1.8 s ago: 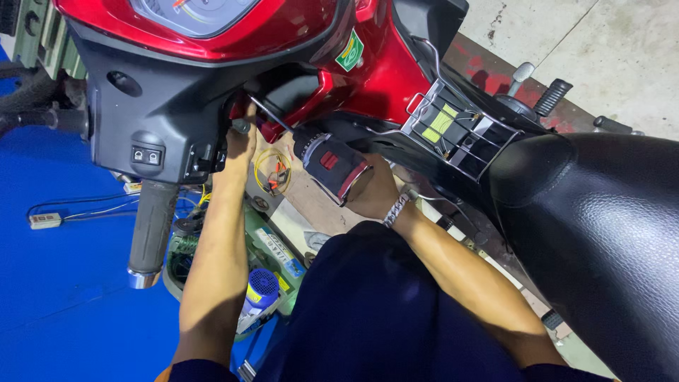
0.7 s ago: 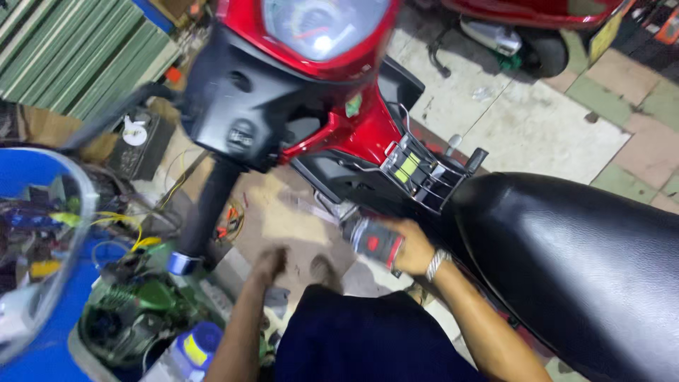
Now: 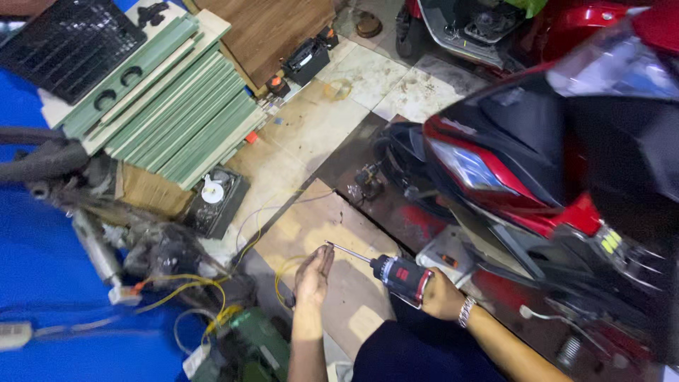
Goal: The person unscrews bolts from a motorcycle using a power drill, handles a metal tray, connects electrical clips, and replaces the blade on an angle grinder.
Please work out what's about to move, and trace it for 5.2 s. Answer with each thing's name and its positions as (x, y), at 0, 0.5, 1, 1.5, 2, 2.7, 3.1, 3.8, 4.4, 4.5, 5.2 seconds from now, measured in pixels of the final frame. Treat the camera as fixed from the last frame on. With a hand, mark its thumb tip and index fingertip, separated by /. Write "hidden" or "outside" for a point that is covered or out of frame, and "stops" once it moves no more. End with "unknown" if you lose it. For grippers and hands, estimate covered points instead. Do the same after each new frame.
red and black cordless drill: (403, 278) (340, 153) (326, 60) (359, 7) outside outside (620, 46) (587, 138) (538, 166) (541, 172) (530, 181)
left hand: (320, 252)/(324, 247) (289, 119)/(293, 121) (308, 27)/(313, 32) outside outside outside outside (603, 198)/(599, 194) (536, 195)/(537, 193) (533, 189)/(532, 187) (523, 186)/(522, 184)
right hand: (418, 300)/(408, 289) (345, 167)/(347, 155) (322, 67)/(329, 61) (352, 4)/(363, 6) outside outside (621, 37)/(621, 51) (601, 137)/(586, 142) (555, 175)/(543, 177) (554, 181)/(545, 180) (545, 188)/(538, 188)

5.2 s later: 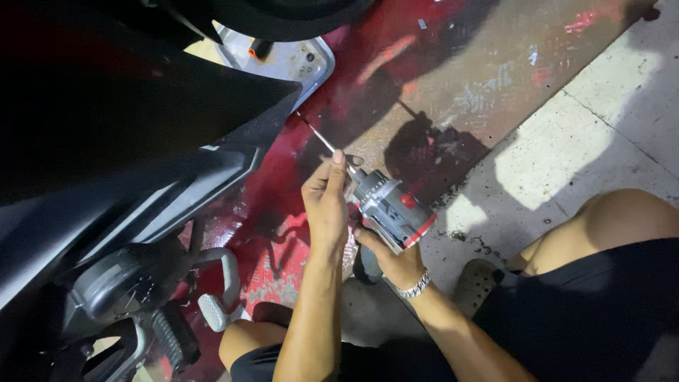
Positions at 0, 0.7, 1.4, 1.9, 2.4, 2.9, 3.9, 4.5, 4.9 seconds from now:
red and black cordless drill: (392, 210) (392, 205) (398, 190) (400, 185) (401, 186) (407, 189) (449, 246) hidden hidden
left hand: (337, 157)/(357, 166) (338, 150)/(357, 160) (347, 141)/(357, 156) (342, 141)/(349, 144) (296, 116)/(298, 109) (297, 113)/(301, 99) (348, 298)/(353, 311) outside unknown
right hand: (359, 233)/(366, 219) (359, 226)/(361, 210) (364, 217)/(363, 212) (379, 211)/(369, 209) (383, 212)/(372, 209) (389, 211)/(377, 204) (412, 292)/(394, 267) unknown

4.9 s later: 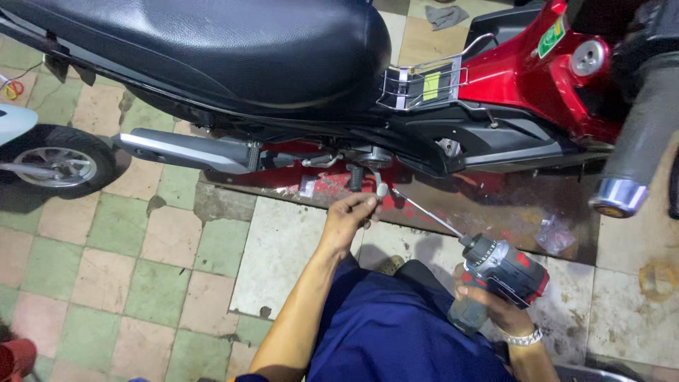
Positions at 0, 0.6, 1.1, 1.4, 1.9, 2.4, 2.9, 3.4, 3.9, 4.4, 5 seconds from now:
red and black cordless drill: (504, 273) (459, 256) (407, 221) (403, 205) (393, 197) (381, 169) (402, 156) (409, 183) (442, 154) (480, 111) (498, 96)
motorcycle handlebar with red and black speedometer cowl: (652, 58) (652, 58) (652, 58) (652, 58) (652, 58) (652, 58) (652, 58) outside outside stops
left hand: (373, 200)/(378, 201) (407, 98)/(412, 107) (419, 50)/(425, 64) (430, 51)/(436, 64) (447, 48)/(452, 68) (458, 39)/(463, 60) (545, 45)/(526, 70) outside (616, 84)/(625, 86) (499, 80)/(469, 101) (504, 63)/(490, 89)
right hand: (461, 291)/(463, 273) (421, 249)/(429, 242) (375, 202)/(388, 201) (371, 183)/(386, 179) (367, 172)/(386, 170) (366, 147)/(380, 148) (397, 141)/(414, 145) (409, 169)/(418, 174) (437, 145)/(455, 148) (468, 125)/(500, 126) (483, 112)/(515, 111)

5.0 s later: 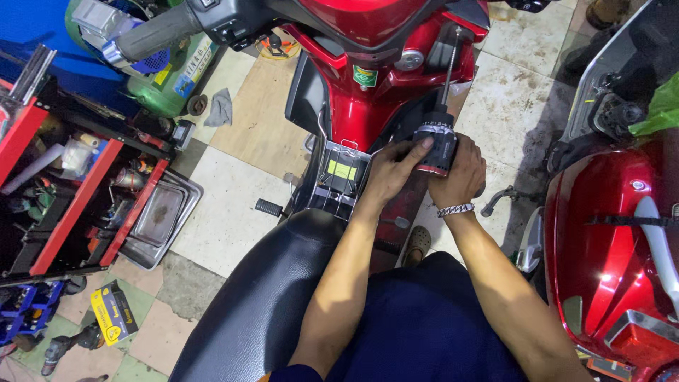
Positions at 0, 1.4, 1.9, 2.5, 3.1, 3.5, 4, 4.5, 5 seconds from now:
red and black cordless drill: (435, 146) (430, 137) (437, 133) (447, 224) (479, 235) (518, 216) (458, 217) (468, 231) (523, 233)
left hand: (426, 144)/(422, 150) (409, 133)/(418, 134) (408, 129)/(424, 132) (395, 137)/(400, 134) (405, 153)/(408, 151) (405, 167)/(408, 162) (347, 175)/(351, 172) (364, 185)/(381, 181) (430, 186)/(444, 187)
right hand: (434, 158)/(451, 135) (431, 153)/(451, 131) (451, 158)/(460, 138) (440, 240)/(444, 225) (468, 259)/(469, 238) (495, 254)/(490, 235) (394, 229)/(395, 214) (398, 237)/(397, 223) (500, 253)/(497, 237)

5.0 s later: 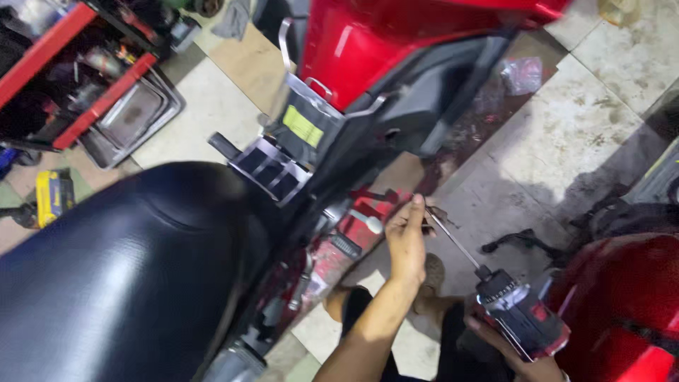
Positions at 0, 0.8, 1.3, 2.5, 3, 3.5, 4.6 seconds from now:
red and black cordless drill: (520, 315) (477, 204) (447, 196) (443, 180) (437, 177) (440, 175) (484, 220)
rectangular metal tray: (338, 92) (338, 92) (338, 92) (338, 92) (338, 92) (338, 92) (332, 146)
left hand: (416, 199)/(436, 208) (421, 174)/(424, 176) (388, 160)/(377, 149) (390, 139)/(379, 127) (392, 139)/(381, 126) (393, 139)/(383, 126) (371, 189)/(372, 182)
right hand: (476, 327)/(481, 304) (458, 222)/(460, 207) (429, 208)/(428, 200) (425, 192)/(428, 183) (421, 188)/(424, 182) (424, 187)/(421, 181) (467, 229)/(463, 223)

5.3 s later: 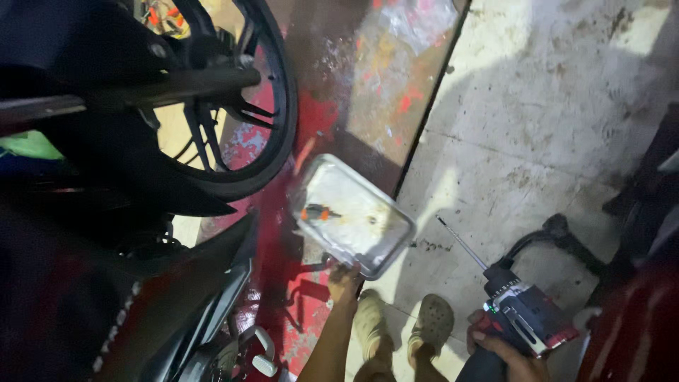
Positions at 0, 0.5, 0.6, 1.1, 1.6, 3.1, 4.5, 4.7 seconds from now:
red and black cordless drill: (528, 316) (575, 175) (585, 108) outside outside (170, 69) outside outside
rectangular metal tray: (352, 215) (407, 123) (407, 88) outside outside (162, 87) outside outside
left hand: (357, 264)/(346, 259) (387, 176)/(379, 171) (391, 143)/(384, 139) outside outside (189, 60)/(199, 72) outside outside
right hand: (481, 343)/(481, 330) (513, 204)/(505, 174) (521, 153)/(510, 116) outside outside (157, 51)/(151, 57) outside outside

